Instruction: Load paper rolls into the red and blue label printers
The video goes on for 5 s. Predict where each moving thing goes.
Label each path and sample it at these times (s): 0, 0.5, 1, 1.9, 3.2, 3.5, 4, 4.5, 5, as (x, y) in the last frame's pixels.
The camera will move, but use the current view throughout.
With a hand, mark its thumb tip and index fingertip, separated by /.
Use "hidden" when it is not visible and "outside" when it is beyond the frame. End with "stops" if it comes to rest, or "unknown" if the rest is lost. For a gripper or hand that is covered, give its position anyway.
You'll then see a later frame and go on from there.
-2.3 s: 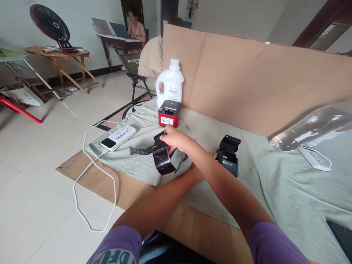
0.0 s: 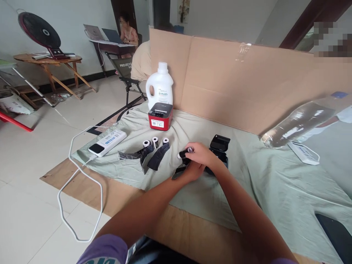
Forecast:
blue label printer: (219, 153) (219, 153) (219, 153) (219, 153) (221, 159) (222, 163) (218, 162) stops
paper roll with glossy black strip: (185, 153) (228, 145) (221, 147) (222, 152) (222, 156) hidden hidden hidden hidden
right hand: (188, 154)/(186, 153) (231, 141)/(233, 146) (224, 147)/(222, 148) (227, 157)/(223, 151) (226, 141)/(225, 137) (224, 156)/(221, 154) (222, 156)/(219, 150) (220, 156)/(222, 148) (218, 156)/(220, 150)

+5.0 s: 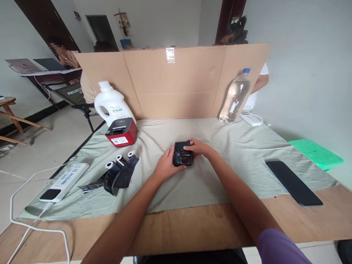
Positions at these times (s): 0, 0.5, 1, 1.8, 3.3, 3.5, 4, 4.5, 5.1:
blue label printer: (183, 154) (185, 152) (231, 129) (238, 132) stops
red label printer: (122, 133) (122, 133) (122, 133) (122, 133) (161, 124) (180, 141) (181, 146) stops
left hand: (185, 167)/(175, 145) (189, 163)/(179, 147) (236, 138)/(226, 131) (212, 142)/(205, 135) (149, 125)/(148, 119) (170, 142)/(167, 133) (173, 152)/(167, 141) (177, 155)/(171, 149) (178, 155)/(171, 149)
right hand: (182, 148)/(185, 143) (190, 138)/(188, 143) (244, 119)/(234, 121) (256, 120)/(249, 120) (160, 137)/(168, 117) (181, 154)/(190, 133) (181, 161)/(193, 138) stops

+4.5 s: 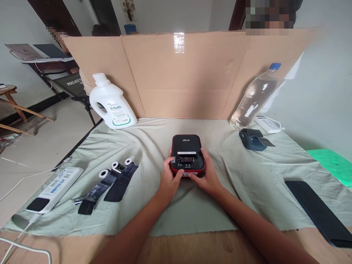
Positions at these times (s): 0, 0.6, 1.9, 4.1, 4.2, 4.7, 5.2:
red label printer: (188, 155) (187, 155) (181, 161) (171, 167) (174, 169) (190, 181) (190, 181)
paper roll with streaked dark strip: (104, 175) (104, 175) (104, 175) (101, 162) (123, 158) (174, 140) (173, 158)
right hand: (189, 173)/(201, 148) (188, 173)/(203, 147) (189, 152)/(187, 150) (103, 167)/(106, 158) (125, 162)/(126, 156) (185, 137)/(180, 143) (181, 147)/(171, 142)

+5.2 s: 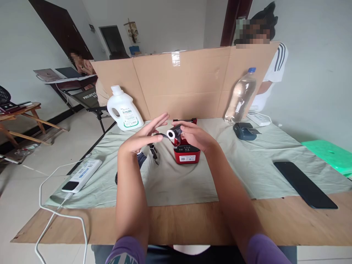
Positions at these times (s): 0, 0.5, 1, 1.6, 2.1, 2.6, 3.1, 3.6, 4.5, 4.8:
red label printer: (186, 149) (186, 149) (186, 149) (186, 149) (186, 149) (187, 146) (187, 148) (185, 147) (131, 131) (135, 131)
paper roll with streaked dark strip: (174, 133) (175, 137) (181, 130) (184, 139) (184, 144) hidden hidden hidden hidden hidden
left hand: (161, 138)/(168, 116) (179, 142)/(182, 123) (187, 139)/(187, 119) (179, 145)/(178, 130) (175, 142)/(178, 134) (177, 127)/(174, 121) (179, 141)/(175, 133) (177, 143)/(179, 138) (124, 128)/(126, 127) (135, 126)/(134, 117)
right hand: (179, 126)/(172, 124) (177, 128)/(172, 128) (184, 134)/(183, 129) unknown

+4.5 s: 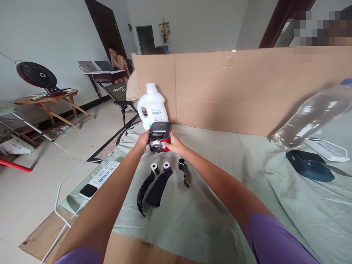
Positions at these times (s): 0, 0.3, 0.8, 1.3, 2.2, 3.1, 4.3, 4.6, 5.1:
blue label printer: (309, 166) (309, 166) (310, 165) (265, 165) hidden (227, 173) (227, 168) stops
left hand: (152, 132)/(154, 131) (170, 135)/(169, 123) (265, 245)/(263, 218) (268, 261)/(279, 245) (221, 183)/(225, 175) (213, 181)/(220, 167) (226, 163)/(229, 159) (228, 170)/(230, 166) (224, 165)/(226, 163)
right hand: (161, 143)/(163, 131) (200, 159)/(198, 151) (313, 176)/(330, 176) (252, 170)/(264, 165) unknown

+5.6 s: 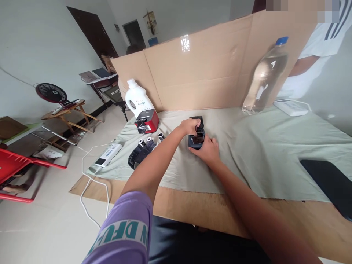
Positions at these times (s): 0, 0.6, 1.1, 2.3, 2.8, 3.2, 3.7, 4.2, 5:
paper roll with glossy black strip: (199, 131) (199, 131) (170, 131) (173, 135) stops
paper roll with purple-black strip: (161, 137) (161, 137) (161, 137) (156, 126) (183, 127) (193, 129) (183, 140) (196, 132) (195, 134)
left hand: (194, 135)/(198, 128) (194, 135)/(197, 130) (174, 129)/(173, 126) (154, 126)/(155, 121) (181, 129)/(180, 126) (193, 142)/(183, 130) (186, 141)/(185, 138) (193, 143)/(186, 136) (196, 151)/(199, 144)
right hand: (191, 148)/(202, 137) (191, 148)/(202, 137) (190, 147)/(202, 137) (190, 148)/(202, 136) (190, 127)/(186, 127) (197, 131)/(195, 130) (185, 137)/(177, 137) (200, 130)/(194, 128) (200, 123)/(200, 122)

